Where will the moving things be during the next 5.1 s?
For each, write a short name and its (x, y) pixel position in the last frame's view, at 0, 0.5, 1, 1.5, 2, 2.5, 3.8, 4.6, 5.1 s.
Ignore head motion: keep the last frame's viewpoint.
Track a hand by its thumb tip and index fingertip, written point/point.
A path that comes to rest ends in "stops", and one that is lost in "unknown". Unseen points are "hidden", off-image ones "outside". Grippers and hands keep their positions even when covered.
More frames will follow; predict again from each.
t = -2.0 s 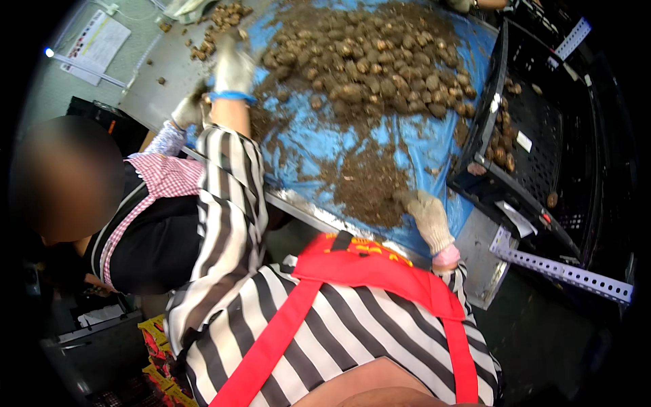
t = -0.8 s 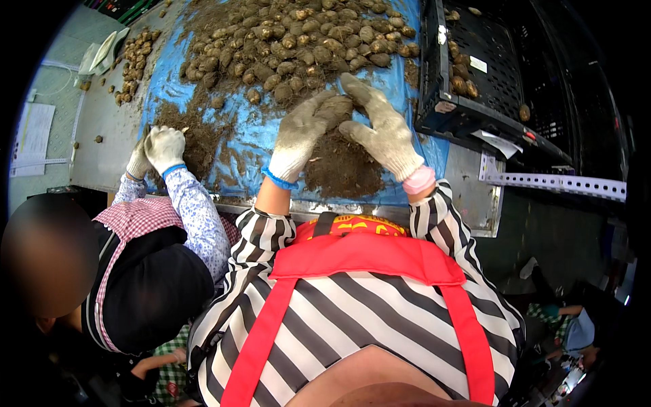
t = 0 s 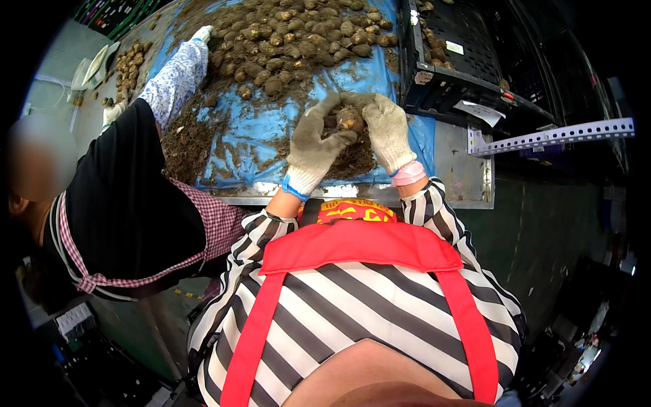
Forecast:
round hairy taro root: (349, 120) (339, 110) (338, 114) (336, 124) (334, 130) (330, 109) (335, 115) (331, 129) (330, 124)
left hand: (348, 131)/(332, 95) (347, 122)/(328, 93) (348, 125)/(325, 97) (350, 138)/(332, 109) (345, 142)/(332, 114) (340, 122)/(318, 92) (336, 134)/(331, 91) (347, 135)/(310, 98) (341, 131)/(327, 98)
right hand: (360, 107)/(354, 105) (351, 105)/(344, 92) (353, 117)/(346, 109) (349, 104)/(338, 96) (344, 121)/(337, 110) (357, 119)/(351, 118) (354, 94)/(334, 96) (345, 110)/(332, 109) (340, 117)/(341, 116)

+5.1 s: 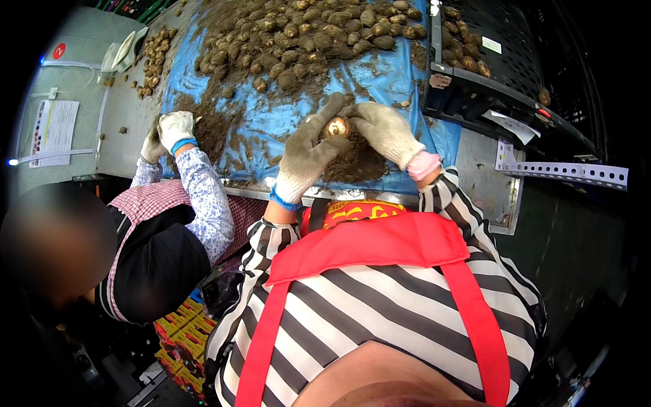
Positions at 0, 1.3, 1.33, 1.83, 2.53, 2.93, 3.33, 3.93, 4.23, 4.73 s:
round hairy taro root: (337, 128) (325, 119) (326, 120) (332, 127) (339, 138) (343, 134) (342, 140) (336, 138) stops
left hand: (344, 139)/(333, 100) (333, 130)/(314, 95) (334, 132)/(314, 94) (341, 146)/(313, 94) (351, 150)/(325, 97) (348, 152)/(329, 93) (345, 160)/(326, 98) (338, 153)/(322, 101) (336, 156)/(317, 97) (325, 147)/(329, 104)
right hand: (351, 119)/(353, 117) (350, 143)/(355, 141) (351, 139)/(356, 139) (356, 112)/(345, 101) (341, 127)/(354, 135) (352, 119)/(355, 114) (347, 111)/(353, 110) (345, 123)/(350, 126) (350, 115)/(345, 108) (344, 105)/(351, 102)

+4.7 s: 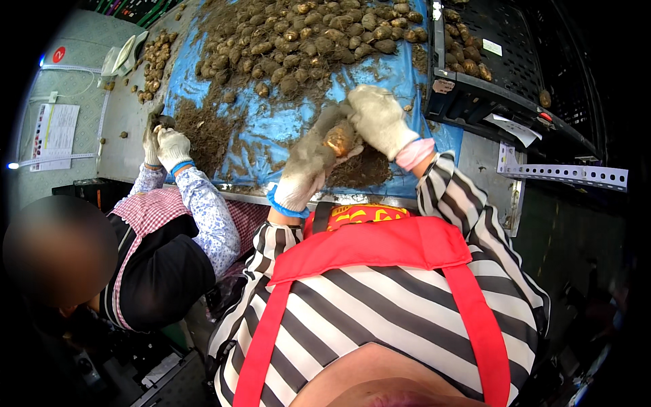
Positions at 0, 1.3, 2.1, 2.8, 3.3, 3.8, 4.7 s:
round hairy taro root: (341, 139) (309, 127) (327, 139) (313, 130) (313, 131) (305, 130) (318, 119)
left hand: (329, 153)/(331, 109) (299, 140)/(302, 104) (337, 151)/(321, 110) (319, 143)/(308, 109) (310, 137)/(316, 104) (287, 137)/(309, 111) (308, 130)/(313, 103)
right hand: (346, 110)/(353, 107) (345, 128)/(349, 127) (333, 129)/(344, 126) (329, 129)/(330, 131) (326, 125)/(316, 107) (333, 128)/(341, 108) (347, 106)/(348, 106)

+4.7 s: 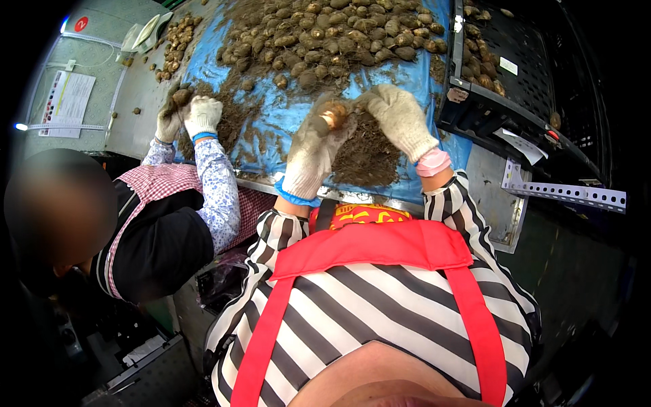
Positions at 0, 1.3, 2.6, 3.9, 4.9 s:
round hairy taro root: (334, 114) (341, 126) (338, 122) (355, 123) hidden
left hand: (323, 122)/(330, 99) (315, 123)/(334, 94) (345, 134)/(334, 78) (346, 127)/(368, 122) (285, 113)/(291, 105)
right hand: (363, 105)/(364, 105) (364, 115)/(365, 108) (346, 112)/(364, 121) (365, 109)/(364, 108) (391, 142)/(386, 143)

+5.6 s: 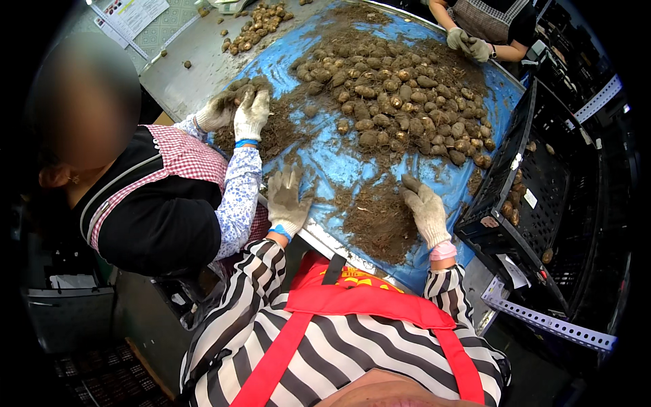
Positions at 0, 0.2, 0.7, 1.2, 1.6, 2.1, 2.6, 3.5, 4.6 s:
elongated taro root: hidden hidden hidden hidden hidden hidden (403, 171) (374, 178) (382, 193)
left hand: (305, 196)/(294, 166) (306, 194)/(295, 164) (307, 193)/(293, 166) (307, 195)/(293, 166) (304, 195)/(292, 168) (307, 196)/(291, 171) (368, 189)/(376, 175) (368, 185)/(370, 162) (367, 199)/(379, 175)
right hand: (408, 193)/(408, 178) (401, 179)/(411, 156) (403, 131)/(410, 117) (404, 134)/(410, 118) (435, 146)/(438, 136) (427, 156)/(429, 140) (407, 176)/(410, 161) (406, 185)/(406, 173) (407, 190)/(394, 182)

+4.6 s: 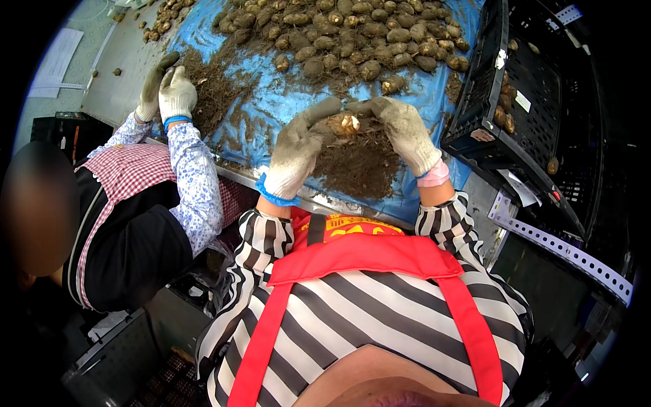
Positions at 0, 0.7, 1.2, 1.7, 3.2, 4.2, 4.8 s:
elongated taro root: (341, 125) (349, 130) (340, 119) (338, 118) (333, 111) (327, 130) (329, 130)
left hand: (324, 138)/(332, 105) (333, 139)/(332, 112) (324, 133)/(331, 102) (330, 135)/(332, 107) (324, 129)/(325, 98) (355, 164)/(303, 79) (357, 164)/(308, 80)
right hand: (370, 114)/(353, 108) (369, 114)/(366, 115) (334, 132)/(338, 128) (341, 112)/(348, 120) (341, 115)/(340, 102) (346, 111)/(351, 112) (355, 106)/(347, 92)

